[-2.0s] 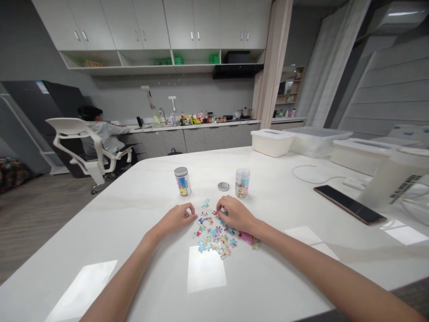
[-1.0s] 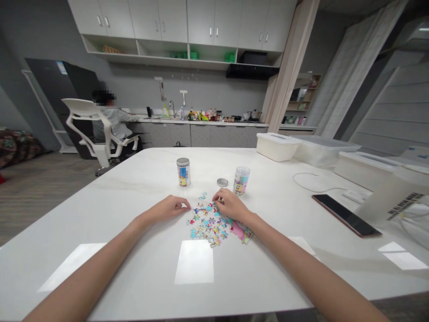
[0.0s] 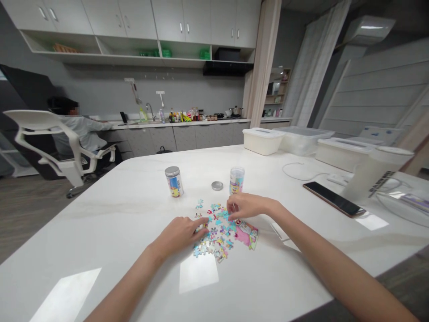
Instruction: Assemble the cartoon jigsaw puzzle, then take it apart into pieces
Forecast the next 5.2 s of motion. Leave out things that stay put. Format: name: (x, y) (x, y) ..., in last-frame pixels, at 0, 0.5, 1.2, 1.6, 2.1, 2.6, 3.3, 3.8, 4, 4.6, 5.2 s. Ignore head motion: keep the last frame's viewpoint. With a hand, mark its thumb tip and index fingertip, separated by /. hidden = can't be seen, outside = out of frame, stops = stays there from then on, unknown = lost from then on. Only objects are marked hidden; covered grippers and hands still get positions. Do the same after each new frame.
pile of loose jigsaw pieces: (216, 232) (218, 230) (226, 232) (221, 241) stops
blue jigsaw piece: hidden (233, 219) (233, 220) (234, 222) (233, 218) (225, 213) (211, 204) (212, 204) (210, 209) stops
left hand: (207, 229)/(207, 224) (211, 241)/(211, 226) (208, 242)/(212, 234) (209, 242)/(212, 234) (207, 236)/(206, 230) (207, 237)/(210, 230) (207, 218)/(205, 222) (204, 227)/(200, 232) (205, 224)/(201, 227) stops
right hand: (230, 220)/(230, 216) (235, 230)/(236, 219) (242, 231)/(235, 217) (243, 235)/(237, 219) (236, 223)/(239, 220) (226, 219)/(227, 215) (208, 209)/(212, 208) (210, 207)/(213, 207) (207, 214)/(212, 213) (203, 211)/(209, 212) (203, 210)/(207, 212)

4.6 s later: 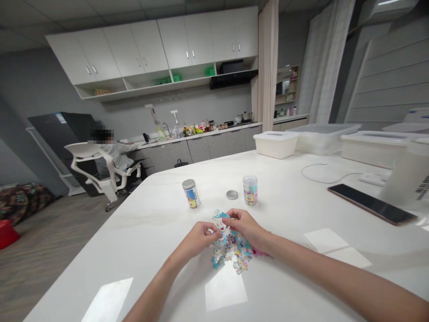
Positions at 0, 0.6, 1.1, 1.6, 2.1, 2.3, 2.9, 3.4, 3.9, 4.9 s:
blue jigsaw piece: (225, 216) (225, 216) (228, 208) (239, 192) (229, 217) (227, 220) (225, 226) (231, 216) (240, 213) (242, 211)
left hand: (226, 234)/(220, 239) (224, 233)/(217, 239) (223, 223)/(218, 229) (221, 231)/(217, 237) (223, 231)/(221, 236) (229, 230)/(225, 236) (228, 227)/(222, 234) (227, 260)/(225, 254) (216, 236)/(217, 236) (203, 228)/(203, 223)
right hand: (220, 221)/(225, 221) (220, 219)/(223, 221) (222, 212)/(225, 212) (235, 195)/(236, 195) (224, 222)/(228, 220) (223, 226)/(226, 223) (224, 223)/(229, 222) (227, 218)/(227, 218) (239, 212)/(237, 213) (244, 209)/(240, 211)

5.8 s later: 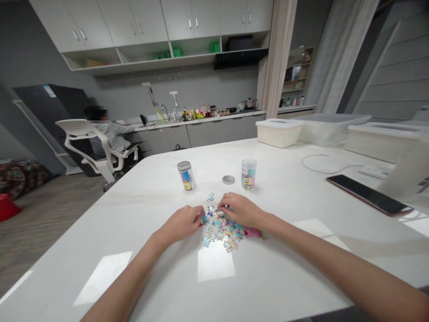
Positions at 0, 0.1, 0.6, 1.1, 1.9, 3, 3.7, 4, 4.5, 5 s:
left hand: (200, 214)/(203, 220) (203, 216)/(204, 220) (205, 217)/(207, 213) (217, 221)/(218, 221) (213, 218)/(210, 224) (216, 230)/(219, 229) (219, 233)/(221, 234) (220, 233)/(221, 235) (220, 230)/(222, 230) (229, 219)/(226, 228)
right hand: (222, 208)/(218, 212) (223, 206)/(219, 210) (226, 206)/(223, 208) (226, 207)/(223, 208) (228, 206)/(225, 208) (251, 218)/(253, 215) (257, 220)/(255, 216) (256, 219)/(249, 218) (244, 212)/(245, 211) (226, 213)/(229, 211)

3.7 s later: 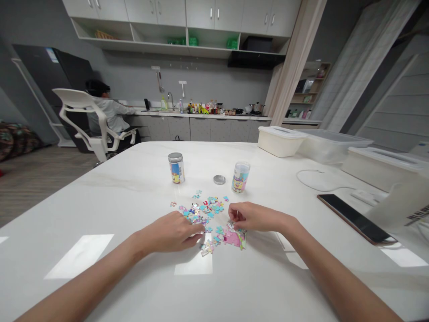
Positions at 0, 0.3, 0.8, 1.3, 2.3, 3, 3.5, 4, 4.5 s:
left hand: (197, 233)/(200, 235) (198, 233)/(200, 235) (199, 231)/(202, 230) (210, 221)/(206, 229) (202, 219)/(202, 218) (209, 255)/(212, 241) (201, 244)/(214, 244) (201, 238)/(203, 243) (203, 225)/(205, 225)
right hand: (240, 227)/(238, 222) (238, 225)/(232, 224) (228, 216)/(228, 215) (207, 214)/(211, 213) (225, 211)/(221, 210) (226, 237)/(220, 231) (228, 234)/(220, 229) (227, 229)/(222, 229) (211, 229)/(208, 224)

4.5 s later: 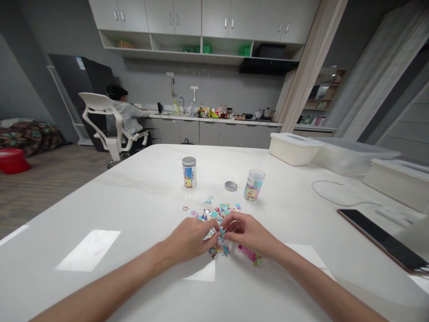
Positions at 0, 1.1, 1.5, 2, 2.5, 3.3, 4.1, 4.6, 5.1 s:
pile of loose jigsaw pieces: (217, 217) (217, 217) (217, 217) (217, 217) (217, 217) (212, 234) (215, 234) (217, 230) (219, 224)
pink assembled jigsaw section: (249, 254) (249, 254) (249, 254) (249, 254) (249, 254) (249, 254) (248, 247) (247, 243) (247, 242)
left hand: (216, 232)/(217, 232) (184, 211)/(187, 207) (191, 215)/(189, 215) (187, 206)/(187, 204) (188, 211)/(183, 216) (197, 215)/(196, 205) (203, 226)/(203, 209) (210, 241)/(211, 222) (220, 250)/(219, 232)
right hand: (224, 237)/(222, 231) (229, 224)/(227, 211) (225, 239)/(218, 220) (225, 240)/(217, 222) (227, 231)/(226, 214) (225, 228)/(220, 211) (236, 229)/(227, 214) (247, 231)/(236, 221) (255, 233)/(246, 224)

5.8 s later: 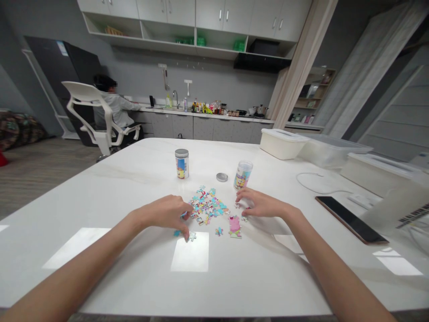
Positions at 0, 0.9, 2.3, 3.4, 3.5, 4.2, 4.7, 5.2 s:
pink assembled jigsaw section: (235, 226) (235, 225) (234, 221) (231, 220) (231, 221) (231, 224) (231, 223) (229, 216)
small pink and white jigsaw piece: hidden hidden (204, 222) (206, 229) (207, 226) (207, 220) (217, 212) (224, 211)
left hand: (192, 237)/(183, 224) (195, 227)/(182, 220) (199, 225)/(205, 223) (204, 234)/(209, 231) (203, 230)/(208, 226) (202, 219)/(205, 215) (218, 209)/(212, 213) (224, 218)/(223, 211)
right hand: (243, 215)/(237, 205) (237, 230)/(233, 217) (236, 213)/(231, 213) (233, 224)/(230, 215) (232, 225)/(230, 215) (234, 231)/(233, 214) (234, 225)/(228, 215) (234, 214)/(227, 208)

